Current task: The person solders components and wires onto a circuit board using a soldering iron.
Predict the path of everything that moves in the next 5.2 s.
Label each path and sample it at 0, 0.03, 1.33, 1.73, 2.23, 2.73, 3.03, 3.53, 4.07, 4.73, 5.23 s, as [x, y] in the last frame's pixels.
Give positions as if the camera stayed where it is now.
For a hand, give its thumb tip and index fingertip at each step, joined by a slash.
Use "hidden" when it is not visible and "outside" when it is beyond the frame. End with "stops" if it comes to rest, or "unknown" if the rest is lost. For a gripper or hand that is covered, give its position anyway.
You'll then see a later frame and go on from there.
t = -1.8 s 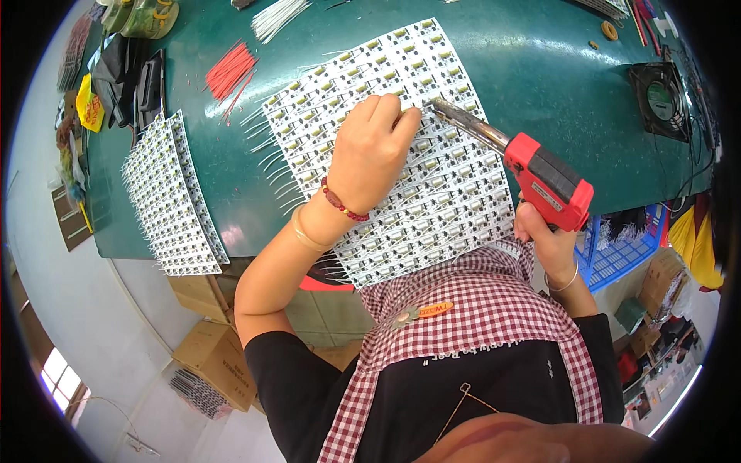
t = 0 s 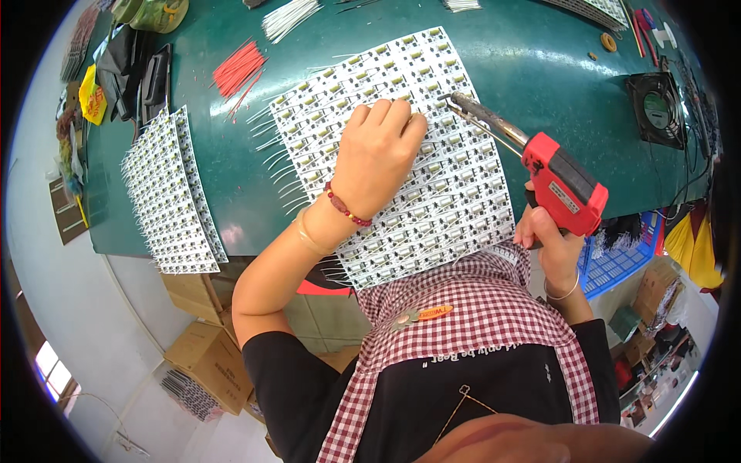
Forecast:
red soldering gun: [556, 181] [556, 180] [539, 181] [561, 178] [559, 173] [537, 163] [532, 167] [548, 167] [549, 161] [537, 164] [537, 163]
left hand: [406, 132]/[418, 124] [405, 134]/[417, 125] [401, 122]/[417, 114] [404, 121]/[417, 113] [402, 113]/[411, 105] [402, 116]/[413, 111] [402, 117]/[415, 110] [403, 118]/[414, 114] [402, 96]/[407, 92] [399, 106]/[410, 100] [399, 106]/[410, 100]
right hand: [535, 208]/[531, 182] [535, 208]/[530, 182] [517, 213]/[520, 205] [537, 206]/[534, 179] [538, 202]/[533, 177] [522, 194]/[520, 176] [516, 198]/[514, 182] [524, 204]/[527, 186] [525, 198]/[529, 183] [516, 199]/[522, 178] [514, 203]/[520, 181]

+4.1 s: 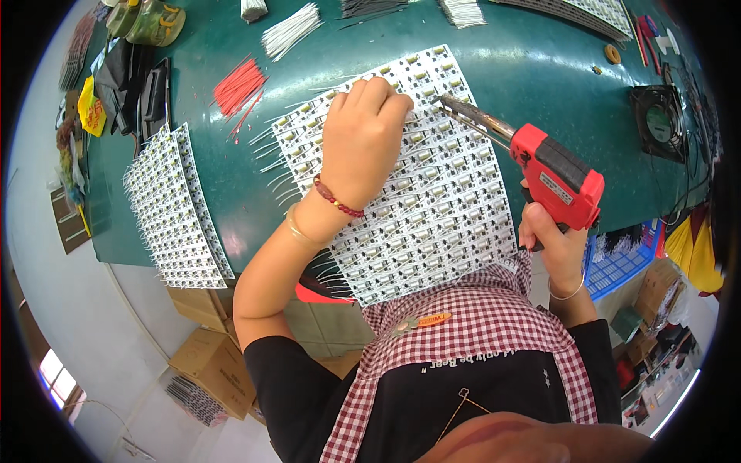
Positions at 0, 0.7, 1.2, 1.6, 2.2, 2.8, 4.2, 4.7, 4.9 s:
red soldering gun: [548, 172] [535, 175] [535, 175] [543, 175] [566, 159] [561, 172] [521, 150] [527, 157] [516, 158]
left hand: [399, 111]/[405, 107] [397, 120]/[408, 114] [397, 120]/[408, 114] [392, 123]/[407, 113] [387, 114]/[390, 112] [397, 140]/[397, 134] [393, 125]/[400, 122] [399, 122]/[403, 119] [399, 121]/[404, 118]
right hand: [523, 210]/[528, 194] [515, 211]/[520, 190] [513, 215]/[518, 193] [517, 210]/[521, 192] [552, 193]/[535, 170] [554, 189]/[531, 176] [509, 182]/[506, 177] [511, 186]/[513, 195] [502, 187]/[507, 196]

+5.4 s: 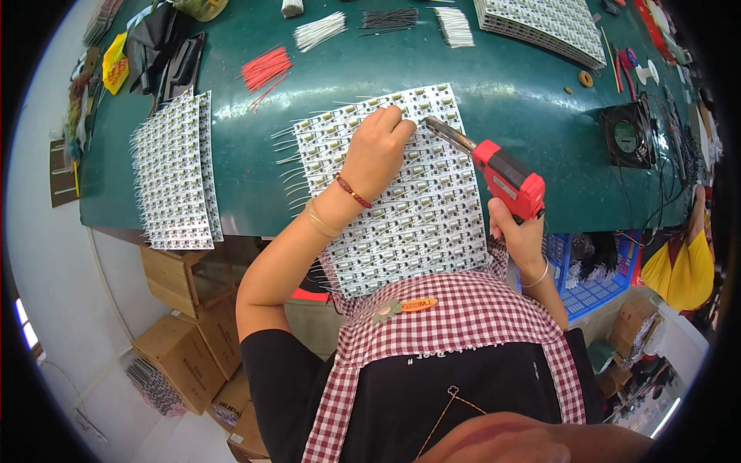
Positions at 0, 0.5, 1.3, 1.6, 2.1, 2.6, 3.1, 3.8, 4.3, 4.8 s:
red soldering gun: [502, 175] [498, 178] [521, 169] [509, 167] [503, 165] [506, 168] [514, 167] [570, 154] [600, 183] [615, 182]
left hand: [398, 136]/[406, 134] [403, 133]/[409, 129] [398, 134]/[404, 132] [405, 119]/[407, 119] [409, 112]/[414, 99] [404, 114]/[412, 97] [401, 109]/[409, 87] [380, 107]/[381, 83] [445, 43]/[442, 40] [445, 41]/[448, 38]
right hand: [487, 201]/[493, 207] [483, 204]/[487, 208] [507, 195]/[502, 180] [493, 192]/[496, 197] [488, 191]/[491, 196] [491, 194]/[491, 196] [495, 192]/[498, 197] [557, 172]/[545, 160] [586, 196]/[575, 182] [603, 192]/[592, 179]

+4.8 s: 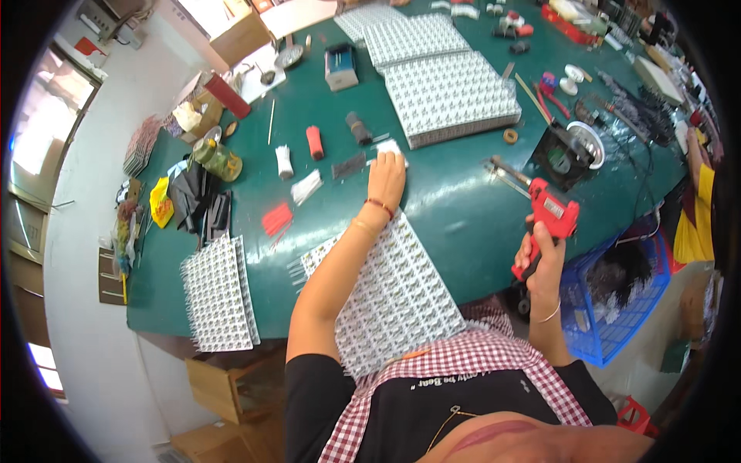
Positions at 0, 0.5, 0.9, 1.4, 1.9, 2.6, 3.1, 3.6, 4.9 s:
red soldering gun: [550, 206] [541, 204] [476, 213] [461, 235] [454, 230] [448, 236] [446, 247] [448, 246] [443, 257]
small bunch of white wires: hidden [410, 172] [452, 241] [445, 260] [440, 258] [437, 268] [437, 273] [437, 273] [435, 280]
left hand: [397, 166]/[398, 162] [405, 178]/[411, 175] [449, 246]/[447, 245] [442, 265]/[441, 267] [440, 263]/[441, 260] [431, 273]/[437, 272] [432, 280]/[434, 277] [435, 278]/[434, 276] [433, 282]/[430, 280]
right hand: [540, 221]/[531, 217] [527, 221]/[520, 214] [454, 249]/[462, 237] [449, 260]/[458, 245] [444, 259]/[454, 236] [444, 262]/[453, 240] [440, 273]/[448, 248] [443, 273]/[451, 247] [441, 279]/[443, 254]

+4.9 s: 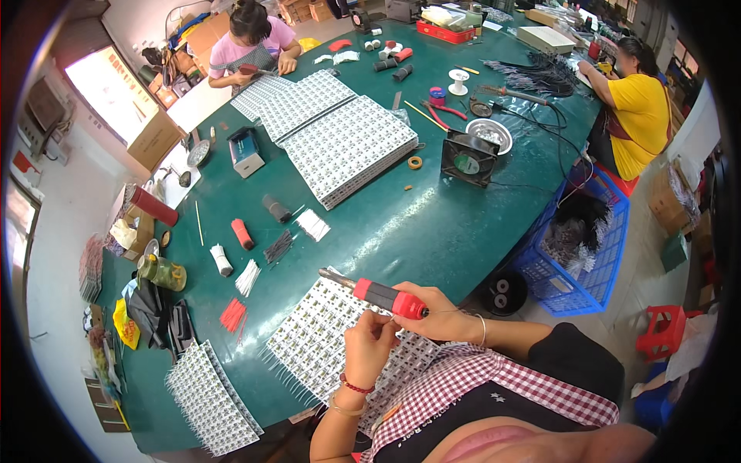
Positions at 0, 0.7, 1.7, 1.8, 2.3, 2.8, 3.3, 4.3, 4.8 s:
right hand: [394, 318]/[386, 296] [395, 316]/[390, 291] [392, 322]/[393, 307] [392, 325]/[391, 300] [393, 319]/[397, 312] [398, 323]/[398, 305] [394, 331]/[387, 303] stops

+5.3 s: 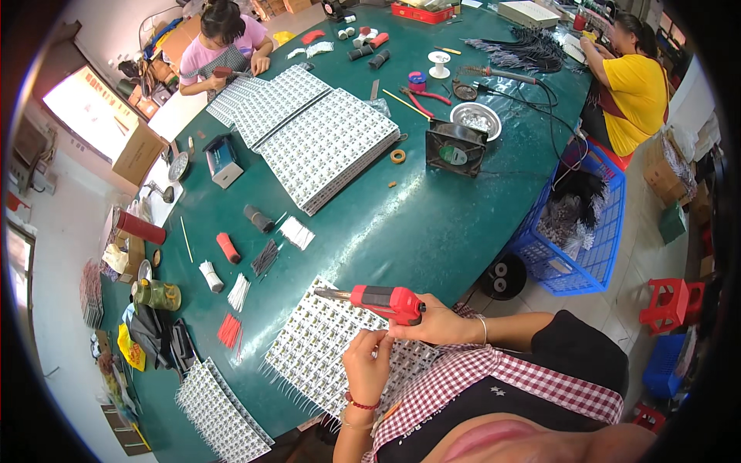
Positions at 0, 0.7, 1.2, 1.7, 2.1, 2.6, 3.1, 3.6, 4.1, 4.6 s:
red soldering gun: [386, 302] [382, 309] [380, 320] [390, 310] [406, 315] [445, 252] [432, 259] [380, 277] [373, 288] [377, 288]
small bunch of white wires: [386, 333] [386, 335] [386, 345] [397, 349] [413, 350] [341, 352] [316, 326] [315, 306] stops
left hand: [388, 337]/[386, 337] [392, 339]/[388, 338] [389, 348]/[385, 350] [398, 350]/[396, 349] [414, 351]/[412, 351] [338, 361]/[336, 359] [311, 333]/[308, 329] [312, 321]/[314, 309] stops
right hand: [388, 334]/[389, 321] [391, 338]/[384, 315] [391, 348]/[383, 325] [398, 343]/[395, 333] [411, 345]/[405, 331] [444, 280]/[431, 266] [432, 287]/[421, 277] [385, 300]/[381, 293] [376, 312]/[382, 309] [380, 315]/[387, 308]

